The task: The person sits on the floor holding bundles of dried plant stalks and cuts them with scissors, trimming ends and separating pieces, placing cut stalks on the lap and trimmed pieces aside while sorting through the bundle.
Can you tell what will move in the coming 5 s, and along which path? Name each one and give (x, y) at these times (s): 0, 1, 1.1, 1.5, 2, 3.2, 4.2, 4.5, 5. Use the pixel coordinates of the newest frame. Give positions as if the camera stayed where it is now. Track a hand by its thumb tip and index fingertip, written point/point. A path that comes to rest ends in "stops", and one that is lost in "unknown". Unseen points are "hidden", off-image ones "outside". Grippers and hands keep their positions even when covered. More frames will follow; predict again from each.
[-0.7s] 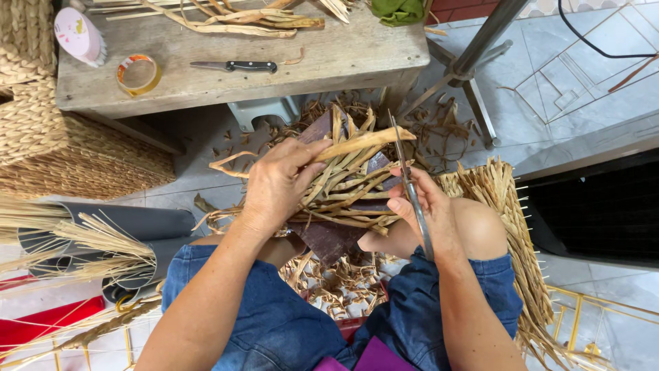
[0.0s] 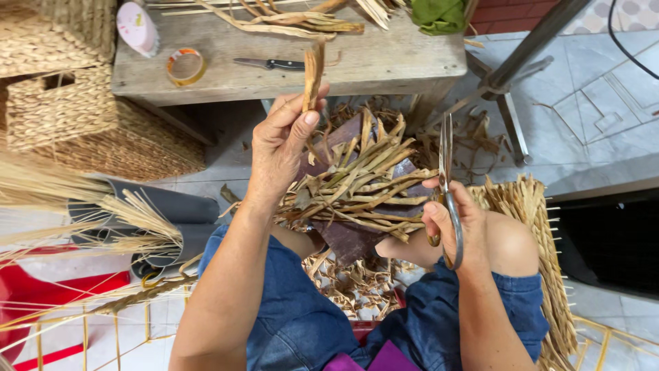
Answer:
large metal scissors: (445, 189) (404, 192) (409, 188) (448, 182) (499, 177) (411, 195) (399, 193) (366, 208) (422, 186)
thick tan dried stalk: (311, 91) (260, 103) (264, 103) (252, 96) (292, 33) (289, 49) stops
thin greenish dried stalk: hidden hidden hidden hidden hidden (352, 149) (220, 100) (203, 104) (228, 96)
left hand: (318, 117)/(322, 92) (239, 99)/(249, 76) (249, 99)/(260, 79) (237, 96)/(244, 78) (295, 28)/(275, 25) (355, 146)/(362, 143) (190, 81)/(185, 63) (165, 96)/(166, 72) (242, 97)/(245, 81)
right hand: (426, 203)/(428, 185) (391, 211)/(389, 195) (397, 210)/(396, 195) (430, 199)/(428, 188) (530, 188)/(482, 171) (395, 219)/(400, 190) (397, 211)/(386, 197) (372, 223)/(358, 211) (420, 196)/(406, 190)

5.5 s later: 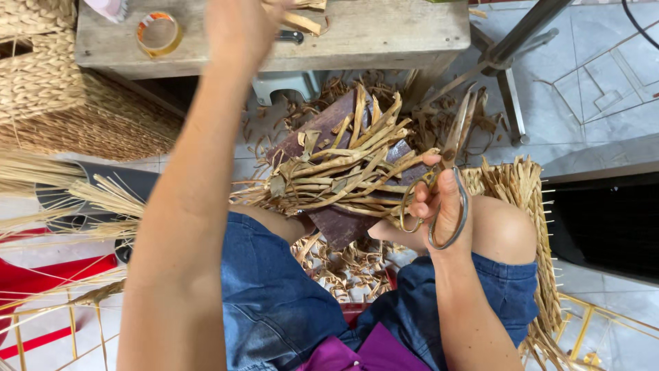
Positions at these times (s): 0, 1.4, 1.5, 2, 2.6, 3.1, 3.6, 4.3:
large metal scissors: (448, 160) (429, 174) (434, 172) (382, 182) (389, 177) (438, 171) (463, 163) (456, 164)
flat yellowish dried stalk: hidden (353, 144) (353, 144) (150, 44) (244, 74) (266, 76) (280, 11) (270, 16)
right hand: (450, 175)/(430, 164) (408, 191)/(412, 172) (413, 190)/(416, 173) (380, 204)/(368, 189) (381, 198)/(372, 172) (425, 183)/(420, 171) (457, 173)/(443, 164) (453, 175)/(437, 166)

